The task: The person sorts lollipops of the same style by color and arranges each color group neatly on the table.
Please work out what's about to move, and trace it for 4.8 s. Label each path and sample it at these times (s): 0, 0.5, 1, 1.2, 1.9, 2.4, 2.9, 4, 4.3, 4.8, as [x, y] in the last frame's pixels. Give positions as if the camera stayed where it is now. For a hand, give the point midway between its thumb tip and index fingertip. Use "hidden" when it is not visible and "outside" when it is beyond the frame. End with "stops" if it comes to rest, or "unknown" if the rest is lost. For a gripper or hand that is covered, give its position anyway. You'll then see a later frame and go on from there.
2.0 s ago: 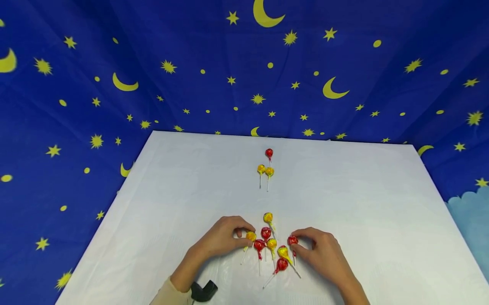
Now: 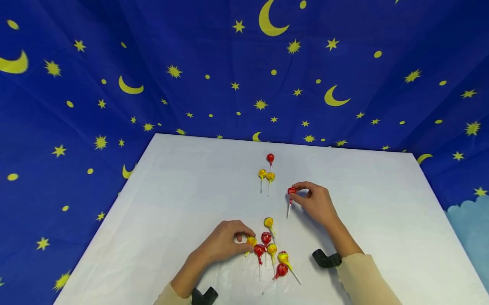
red lollipop: [292, 194] [288, 180] [286, 170] [285, 166] [281, 160] stops
right hand: [290, 192] [286, 178] [284, 168] [284, 164] [280, 158] [278, 157] [277, 157] [282, 152] [278, 160] [283, 185]

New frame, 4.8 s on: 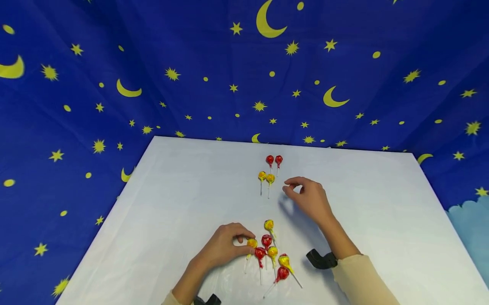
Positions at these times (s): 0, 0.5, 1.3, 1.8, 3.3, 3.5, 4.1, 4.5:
yellow lollipop: [252, 244] [251, 244] [251, 243] [251, 243] [251, 243] [251, 242] [252, 238] [252, 227]
left hand: [254, 245] [252, 245] [252, 244] [252, 244] [252, 244] [253, 243] [254, 238] [252, 227]
right hand: [283, 186] [283, 210] [278, 237] [280, 252] [278, 261] stops

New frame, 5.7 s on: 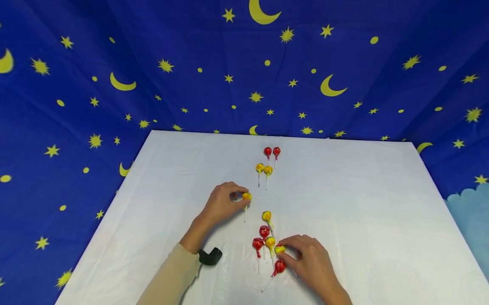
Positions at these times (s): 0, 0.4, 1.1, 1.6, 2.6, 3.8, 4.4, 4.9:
yellow lollipop: [247, 198] [244, 189] [247, 178] [246, 173] [251, 167] stops
left hand: [247, 198] [245, 189] [246, 176] [246, 172] [251, 166] [251, 165] [247, 162] [244, 167]

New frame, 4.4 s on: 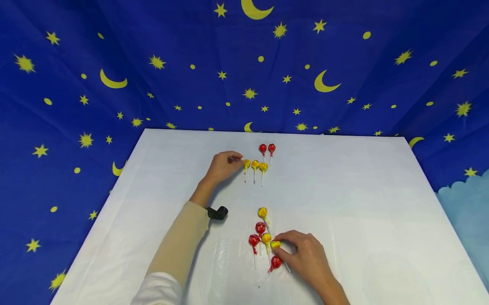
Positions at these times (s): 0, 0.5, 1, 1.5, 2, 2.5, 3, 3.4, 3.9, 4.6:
yellow lollipop: [276, 245] [275, 245] [275, 245] [275, 246] [275, 246] [275, 246] [275, 247] [275, 246] [275, 246] [282, 228]
left hand: [242, 159] [239, 165] [240, 183] [243, 207] [248, 230] [252, 239] stops
right hand: [272, 246] [272, 246] [272, 247] [272, 247] [272, 248] [271, 247] [271, 248] [271, 248] [272, 246] [278, 229]

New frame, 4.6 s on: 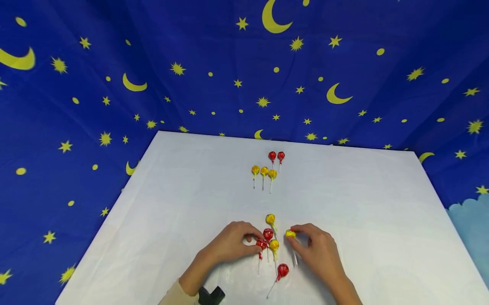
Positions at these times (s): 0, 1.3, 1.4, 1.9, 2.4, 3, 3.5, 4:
yellow lollipop: [291, 235] [287, 195] [287, 191] [284, 180] [281, 177] stops
right hand: [287, 235] [285, 194] [285, 190] [282, 179] [279, 176] [279, 175] [283, 174] [285, 180]

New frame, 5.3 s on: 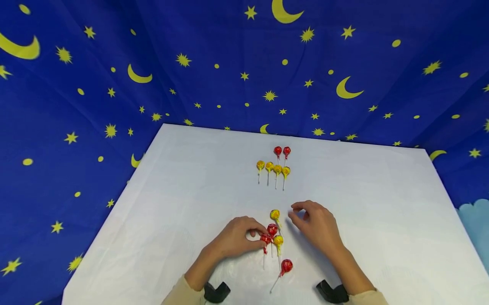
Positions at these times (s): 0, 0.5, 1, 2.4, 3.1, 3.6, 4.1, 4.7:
red lollipop: [265, 241] [266, 240] [265, 240] [265, 240] [266, 240] [266, 232] [265, 206] [266, 188]
left hand: [265, 240] [265, 240] [265, 240] [265, 240] [265, 239] [264, 231] [263, 206] [265, 188]
right hand: [289, 212] [289, 227] [285, 245] [281, 266] stops

